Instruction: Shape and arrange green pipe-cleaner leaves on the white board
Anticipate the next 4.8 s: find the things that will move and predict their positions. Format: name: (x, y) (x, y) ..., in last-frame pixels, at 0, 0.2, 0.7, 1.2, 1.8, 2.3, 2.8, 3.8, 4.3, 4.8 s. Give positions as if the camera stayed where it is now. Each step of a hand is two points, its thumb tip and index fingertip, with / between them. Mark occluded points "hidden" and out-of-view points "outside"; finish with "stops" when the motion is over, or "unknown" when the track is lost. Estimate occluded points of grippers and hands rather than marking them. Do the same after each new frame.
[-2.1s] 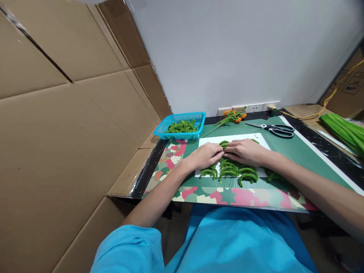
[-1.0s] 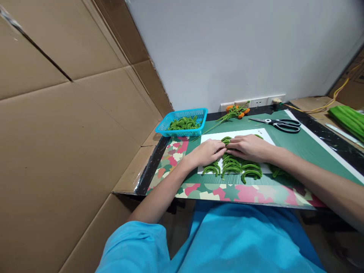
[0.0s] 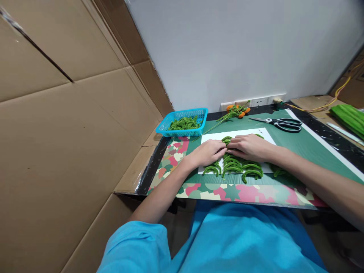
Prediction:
curved green pipe-cleaner leaf: (227, 147) (227, 146) (227, 145) (226, 144) (227, 142) (226, 143) (225, 142) (223, 140) (225, 138) (227, 137)
left hand: (227, 150)/(221, 155) (227, 150)/(221, 155) (227, 149)/(222, 154) (227, 149)/(221, 154) (216, 130)/(216, 138) (215, 129)/(216, 137) (215, 129)/(216, 137) (219, 133)/(219, 141) (224, 136)/(227, 129) (228, 144)/(228, 139)
right hand: (228, 151)/(232, 153) (228, 151)/(232, 153) (227, 150)/(230, 151) (227, 150)/(231, 151) (230, 146)/(230, 146) (229, 151)/(227, 149) (229, 152)/(224, 152) (231, 144)/(223, 144) (232, 139)/(227, 140) (232, 137)/(229, 137)

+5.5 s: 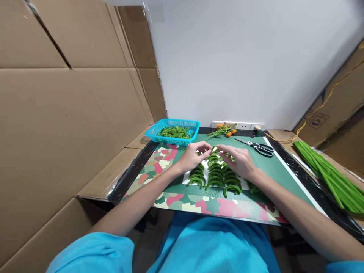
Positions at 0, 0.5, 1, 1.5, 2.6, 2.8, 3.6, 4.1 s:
curved green pipe-cleaner leaf: (214, 148) (214, 149) (214, 150) (214, 151) (216, 155) stops
left hand: (213, 151)/(213, 152) (212, 153)/(214, 153) (212, 154)/(215, 153) (213, 154)/(215, 153) (216, 156)/(218, 157) (216, 156)/(217, 157) (215, 158)/(216, 160) (215, 158)/(216, 162)
right hand: (222, 154)/(215, 148) (223, 156)/(213, 150) (223, 156)/(213, 151) (222, 158)/(215, 157) (220, 159)/(215, 158) (220, 160)/(215, 159) stops

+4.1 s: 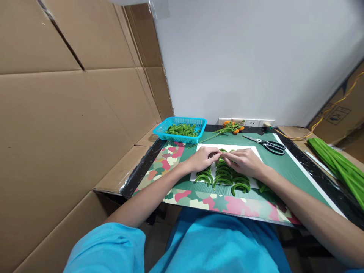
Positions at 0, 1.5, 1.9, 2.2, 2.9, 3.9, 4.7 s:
left hand: (222, 155)/(223, 159) (221, 157)/(221, 162) (221, 157)/(221, 162) (221, 157)/(221, 162) (220, 158)/(221, 163) (221, 159)/(219, 165) (220, 160)/(217, 166)

